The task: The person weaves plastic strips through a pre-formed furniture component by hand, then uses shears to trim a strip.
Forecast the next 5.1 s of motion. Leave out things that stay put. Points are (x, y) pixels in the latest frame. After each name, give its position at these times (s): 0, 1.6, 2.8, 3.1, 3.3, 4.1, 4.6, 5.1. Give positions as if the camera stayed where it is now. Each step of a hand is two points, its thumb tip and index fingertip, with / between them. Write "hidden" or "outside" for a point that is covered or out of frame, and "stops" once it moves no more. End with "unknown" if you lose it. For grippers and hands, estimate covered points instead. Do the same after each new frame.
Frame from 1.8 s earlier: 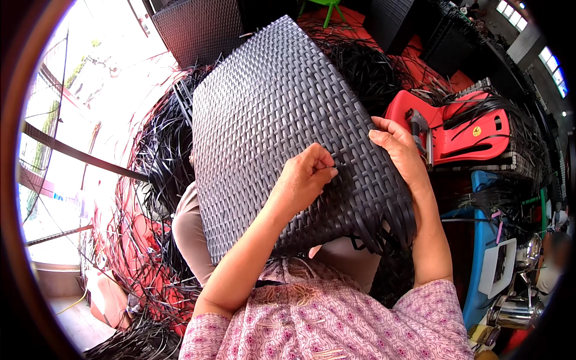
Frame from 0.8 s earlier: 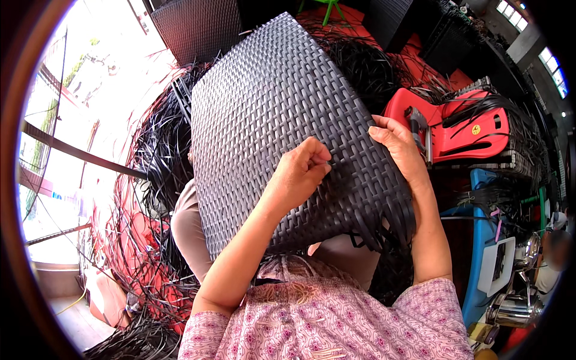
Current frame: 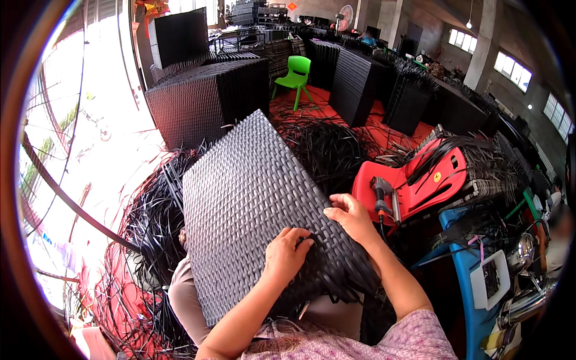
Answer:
black woven furniture panel: (259, 218) (243, 221) (256, 223) stops
black plastic strip: (311, 238) (308, 238) (307, 221) (299, 233) (303, 235) (316, 228) stops
left hand: (306, 241)/(304, 235) (299, 242)/(297, 241) (300, 226)/(299, 226) (299, 238)/(296, 232) (302, 239)/(299, 233) (312, 231)/(309, 228) stops
right hand: (324, 210)/(330, 197) (317, 235)/(320, 236) (316, 208)/(321, 208) (331, 209)/(333, 199) (330, 210)/(331, 200) (330, 210)/(328, 201) (327, 223)/(327, 220) (329, 231)/(331, 230)

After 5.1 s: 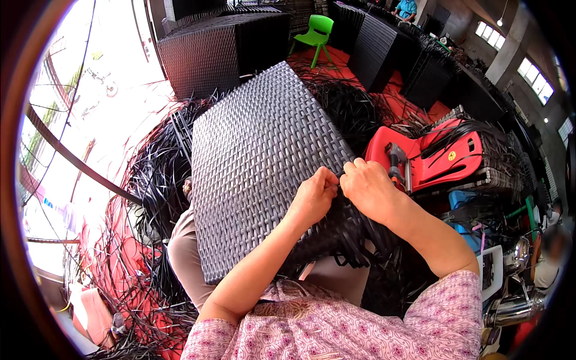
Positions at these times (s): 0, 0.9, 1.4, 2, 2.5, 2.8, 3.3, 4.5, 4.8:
black woven furniture panel: (270, 173) (270, 173) (270, 173) (270, 173) (274, 169) (276, 169) (276, 169) (282, 167) (282, 167)
black plastic strip: (339, 184) (337, 178) (342, 179) (351, 178) (351, 180) (354, 179) (355, 177) (350, 177) (349, 180)
left hand: (334, 189)/(333, 183) (336, 187)/(333, 180) (328, 182)/(325, 179) (340, 179)/(337, 179) (341, 185)/(339, 185) (346, 182)/(341, 179) (349, 180)/(342, 177) (343, 184)/(338, 177) (343, 190)/(336, 178)
right hand: (352, 187)/(354, 186) (348, 187)/(348, 184) (361, 165)/(358, 153) (363, 154)/(365, 145) (359, 163)/(359, 153) (359, 163)/(360, 153) (363, 161)/(359, 156) (360, 180)/(362, 174) (355, 177)/(362, 177)

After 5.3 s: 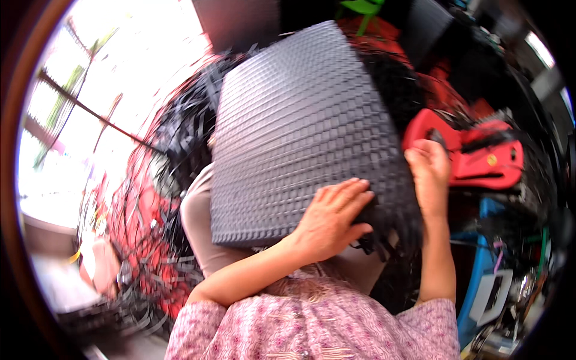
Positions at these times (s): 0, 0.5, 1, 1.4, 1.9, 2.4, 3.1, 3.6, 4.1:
black woven furniture panel: (306, 139) (284, 144) (277, 143) (279, 143) (305, 138) (269, 175) (275, 197) (276, 191) (279, 189)
left hand: (364, 227)/(369, 192) (298, 225)/(292, 198) (281, 227)/(268, 197) (247, 215)/(234, 195) (256, 209)/(250, 210) (275, 225)/(279, 223) (295, 266)/(295, 258) (301, 247)/(304, 233) (309, 200)/(305, 180)
right hand: (411, 152)/(415, 144) (418, 150)/(416, 148) (425, 152)/(425, 161) (419, 151)/(418, 159) (398, 141)/(398, 146) (333, 247)/(342, 246) (330, 263)/(332, 258) (327, 258)/(334, 256) (338, 193)/(343, 190)

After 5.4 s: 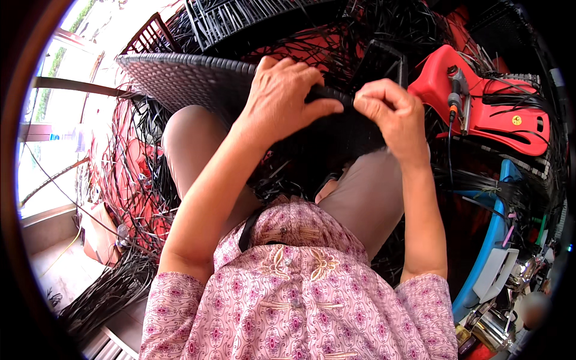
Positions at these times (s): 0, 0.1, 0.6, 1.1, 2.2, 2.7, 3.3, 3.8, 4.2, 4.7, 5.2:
black woven furniture panel: (261, 99) (257, 95) (264, 131) (266, 145) (274, 115) (265, 95) (287, 95) (285, 94) (263, 86) (258, 89) (253, 83)
pink-handled shears: (511, 225) (511, 225) (511, 225) (511, 225) (511, 225) (511, 225) (511, 225) (512, 231) (506, 227) (531, 240) (536, 162)
left hand: (334, 108)/(315, 83) (333, 125)/(312, 101) (312, 203)/(297, 172) (299, 216)/(284, 186) (308, 183)/(302, 156) (314, 139)/(308, 107) (302, 140)/(302, 133) (316, 152)/(317, 146) (312, 150)/(309, 145) (330, 144)/(316, 137) (345, 133)/(338, 113)
right hand: (358, 100)/(363, 100) (355, 123)/(362, 121) (325, 220)/(334, 213) (315, 238)/(322, 231) (316, 207)/(326, 198) (332, 171)/(338, 164) (344, 161)/(363, 149) (511, 211)/(516, 214) (505, 212)/(503, 214) (533, 235)/(531, 238) (535, 200)/(535, 180)

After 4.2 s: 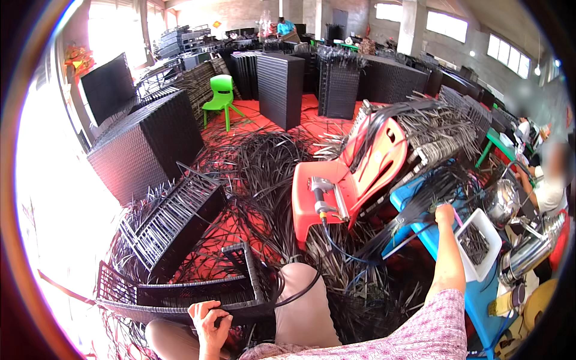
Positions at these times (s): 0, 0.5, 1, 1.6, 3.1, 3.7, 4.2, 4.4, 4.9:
black woven furniture panel: (189, 295) (187, 298) (179, 298) (183, 300) (183, 300) (180, 300) (179, 303) (177, 302) (181, 314)
pink-handled shears: (452, 212) (475, 189) (358, 208) (269, 299) (260, 310) (258, 309) (252, 293) (253, 294) (269, 327)
black plastic strip: hidden hidden hidden hidden (232, 318) (223, 316) (217, 288) (218, 292) (222, 330)
left hand: (230, 320)/(225, 318) (237, 311)/(226, 312) (229, 306)/(218, 299) (242, 322)/(247, 293) (232, 321)/(230, 322) (221, 317)/(214, 316) (212, 292)/(210, 290) (214, 298)/(210, 298) (221, 334)/(216, 334)
right hand: (439, 207)/(441, 210) (471, 186)/(474, 187) (386, 224)/(376, 211) (275, 344)/(245, 306) (278, 325)/(261, 297) (271, 329)/(259, 300) (259, 310)/(261, 297) (263, 303)/(264, 299) (282, 334)/(271, 335)

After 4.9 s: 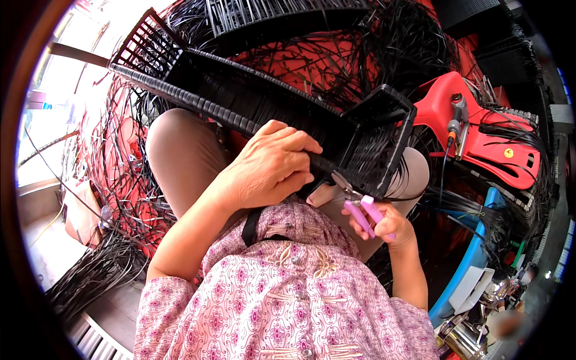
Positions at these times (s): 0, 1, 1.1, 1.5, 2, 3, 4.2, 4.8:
black woven furniture panel: (265, 112) (264, 124) (262, 124) (259, 118) (262, 127) (269, 121) stops
pink-handled shears: (357, 202) (338, 215) (340, 214) (335, 208) (335, 208) (457, 117) hidden hidden
black plastic strip: (317, 176) (305, 197) (304, 197) (307, 193) (308, 199) (313, 190) (305, 191) (321, 181)
left hand: (309, 180)/(300, 175) (294, 210)/(288, 201) (294, 211)/(288, 202) (295, 207)/(289, 199) (300, 209)/(286, 202) (313, 195)/(310, 189) (303, 190)/(306, 196) (310, 193)/(309, 180)
right hand: (380, 231)/(346, 210) (366, 237)/(327, 232) (371, 233)/(330, 232) (374, 226)/(316, 235) (381, 217)/(322, 237) (449, 118)/(466, 120) (318, 190)/(321, 188) (327, 170)/(329, 167)

